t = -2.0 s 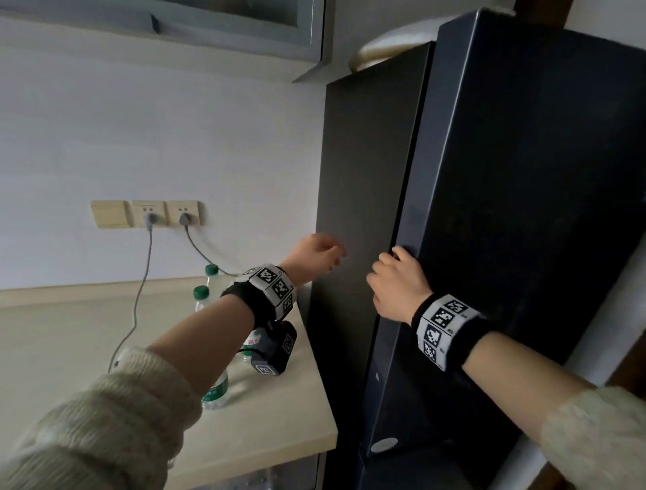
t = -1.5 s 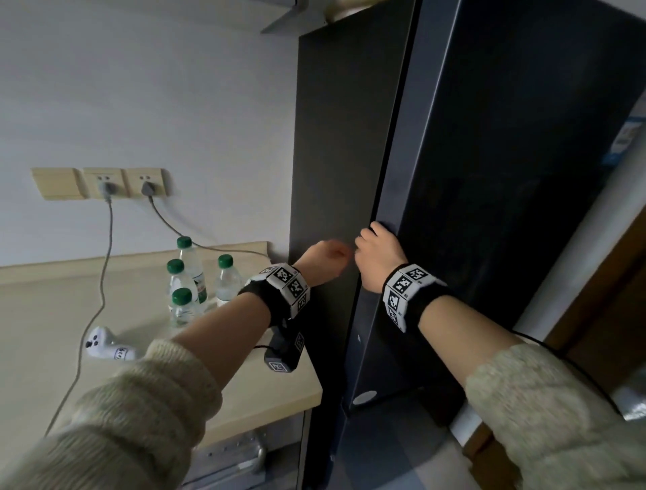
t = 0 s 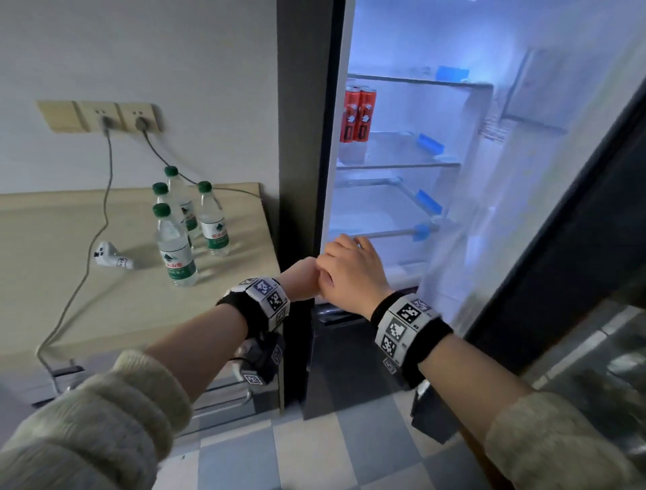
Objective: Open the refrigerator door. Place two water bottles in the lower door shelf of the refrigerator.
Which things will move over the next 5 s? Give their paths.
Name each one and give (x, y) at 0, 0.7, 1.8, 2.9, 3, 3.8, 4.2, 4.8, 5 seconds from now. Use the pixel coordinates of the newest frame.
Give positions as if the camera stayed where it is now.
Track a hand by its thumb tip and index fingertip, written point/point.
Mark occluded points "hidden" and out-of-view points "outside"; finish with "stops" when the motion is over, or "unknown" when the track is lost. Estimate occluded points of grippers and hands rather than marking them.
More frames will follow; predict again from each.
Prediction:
green-capped water bottle: (175, 248) (175, 248) (176, 254) (309, 225) (336, 214) (539, 178) (563, 177) (578, 195) (577, 201)
green-capped water bottle: (212, 220) (212, 220) (212, 222) (340, 216) (376, 208) (618, 200) (585, 232) (577, 238) (578, 241)
left hand: (320, 276)/(320, 278) (185, 256)/(175, 266) (195, 254)/(174, 244) (322, 242)/(317, 219) (349, 231)/(348, 211) (556, 205)/(543, 180) (576, 199)/(568, 181) (576, 217)/(568, 196) (571, 221)/(565, 201)
right hand: (327, 272)/(330, 276) (214, 234)/(215, 233) (205, 233)/(211, 220) (328, 231)/(343, 218) (360, 221)/(379, 211) (582, 231)/(628, 222) (567, 278)/(602, 262) (569, 302)/(593, 294) (578, 309)/(602, 300)

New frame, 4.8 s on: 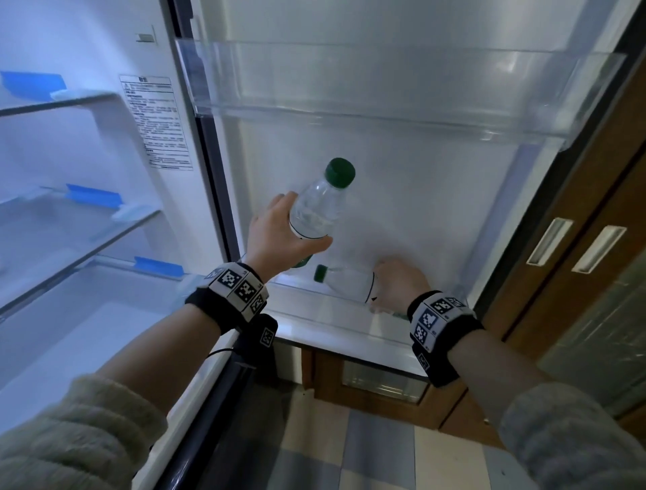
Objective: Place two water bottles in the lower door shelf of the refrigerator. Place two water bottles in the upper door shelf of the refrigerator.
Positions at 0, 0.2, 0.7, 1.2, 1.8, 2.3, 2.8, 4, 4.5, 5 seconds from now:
green-capped water bottle: (316, 212) (317, 215) (318, 236) (314, 256) (307, 265) (306, 278) (298, 308) stops
green-capped water bottle: (363, 285) (365, 286) (372, 278) (390, 279) stops
left hand: (332, 239)/(308, 216) (329, 243)/(307, 220) (319, 260)/(311, 226) (309, 279)/(312, 244) (314, 289)/(313, 255) (317, 268)/(312, 263) (308, 274)/(310, 278) outside unknown
right hand: (371, 309)/(378, 287) (380, 309)/(386, 287) (370, 294)/(380, 274) (364, 246)/(353, 255) (341, 259)/(343, 259) (337, 283)/(337, 271) (340, 292)/(346, 305) outside unknown

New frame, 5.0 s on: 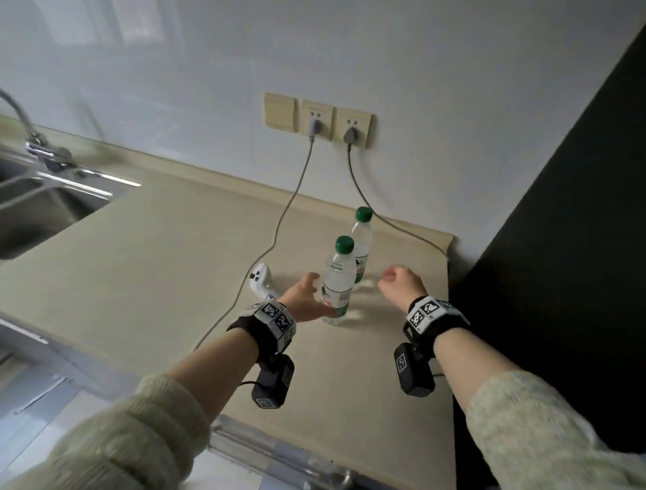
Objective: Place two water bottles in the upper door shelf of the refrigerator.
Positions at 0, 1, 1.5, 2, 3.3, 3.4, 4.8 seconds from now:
green-capped water bottle: (338, 280) (331, 264) (339, 274) (352, 280) hidden hidden hidden
green-capped water bottle: (359, 245) (356, 249) (365, 261) (389, 286) hidden hidden hidden
left hand: (342, 313)/(318, 277) (347, 287)/(329, 262) (350, 300)/(339, 271) (364, 322)/(351, 284) unknown
right hand: (380, 282)/(381, 275) (339, 269)/(350, 253) (351, 277)/(366, 267) (366, 302)/(391, 293) unknown

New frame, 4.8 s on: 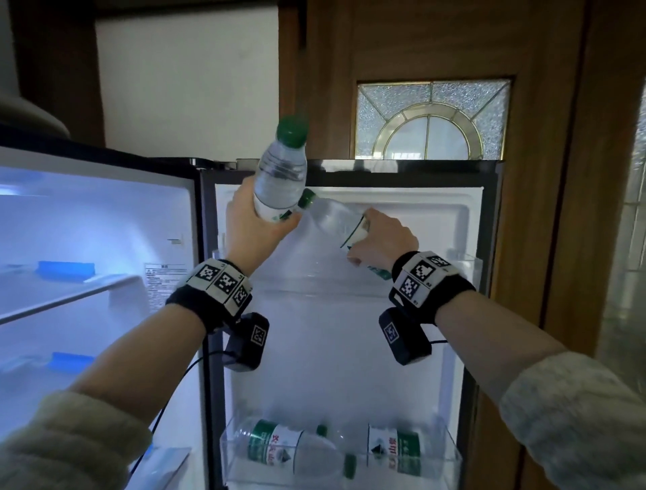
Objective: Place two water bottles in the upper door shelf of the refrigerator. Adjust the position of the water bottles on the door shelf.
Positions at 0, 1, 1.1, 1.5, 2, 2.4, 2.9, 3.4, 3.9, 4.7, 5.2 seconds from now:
green-capped water bottle: (279, 180) (287, 196) (287, 197) (290, 209) (299, 220) (300, 238) (304, 257) (301, 269) stops
green-capped water bottle: (348, 230) (380, 261) (379, 265) (400, 266) stops
left hand: (299, 213)/(276, 188) (299, 233)/(279, 205) (298, 234)/(279, 207) (289, 238)/(279, 211) (300, 254)/(293, 210) (295, 220)/(295, 212) (297, 233)/(299, 236) (290, 240)/(285, 251) (288, 258)/(295, 248) (280, 414)/(285, 402) (284, 441)/(288, 418)
right hand: (353, 258)/(360, 229) (397, 273)/(390, 269) (395, 272)/(391, 267) (355, 187)/(350, 200) (334, 189)/(335, 203) (346, 208)/(344, 216) (348, 229)/(349, 243) (332, 246)/(331, 252) (330, 242)/(328, 251) (299, 391)/(294, 390) (290, 460)/(305, 442)

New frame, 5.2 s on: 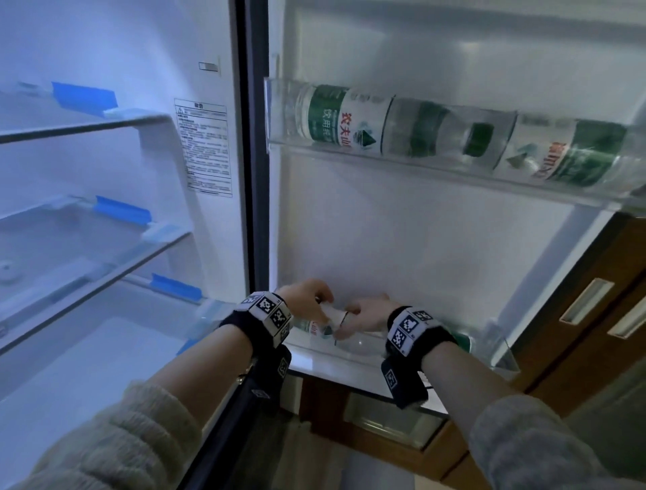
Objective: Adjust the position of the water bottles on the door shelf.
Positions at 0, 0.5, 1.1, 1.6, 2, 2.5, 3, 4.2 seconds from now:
green-capped water bottle: (333, 323) (343, 321) (349, 295) (340, 276) (330, 273) stops
green-capped water bottle: (454, 341) (454, 341) (454, 341) (454, 341) (454, 341) (408, 331) (405, 334) (377, 288)
left hand: (328, 319)/(332, 299) (324, 334)/(335, 303) (356, 316)/(357, 282) (344, 300)/(342, 272) (351, 284)/(337, 267) (340, 304)/(317, 274) (348, 288)/(317, 263) (341, 294)/(314, 257)
right hand: (332, 336)/(346, 321) (327, 330)/(348, 322) (351, 308)/(354, 278) (351, 250)/(356, 241) (333, 247)/(339, 236) (389, 338)/(406, 326) (408, 348)/(412, 330) (358, 327)/(370, 303)

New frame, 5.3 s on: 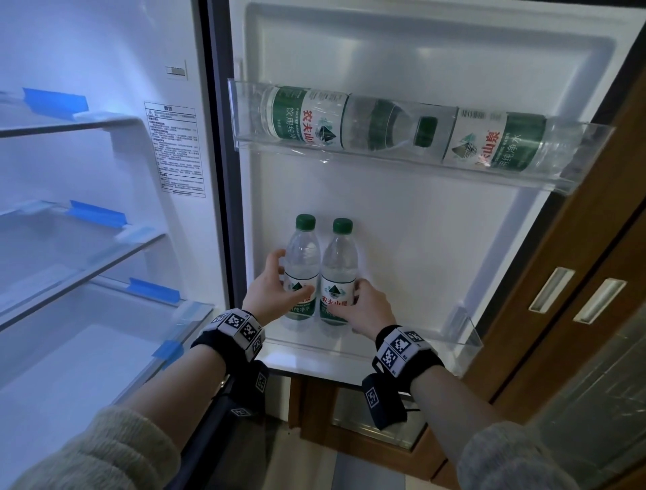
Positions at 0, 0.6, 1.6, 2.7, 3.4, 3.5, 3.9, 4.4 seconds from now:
green-capped water bottle: (344, 122) (344, 122) (339, 125) (339, 73) outside outside (278, 111) (355, 231)
left hand: (313, 287)/(289, 251) (313, 278)/(286, 245) (312, 70)/(309, 64) (315, 74)/(306, 42) (285, 28)/outside (277, 51)/(222, 0) (303, 186)/(270, 165) (364, 296)/(350, 268)
right hand: (324, 304)/(344, 288) (331, 284)/(352, 280) (346, 89)/(361, 100) (336, 101)/(348, 55) (320, 4)/outside (297, 14)/outside (272, 161)/(303, 24) (338, 260)/(353, 214)

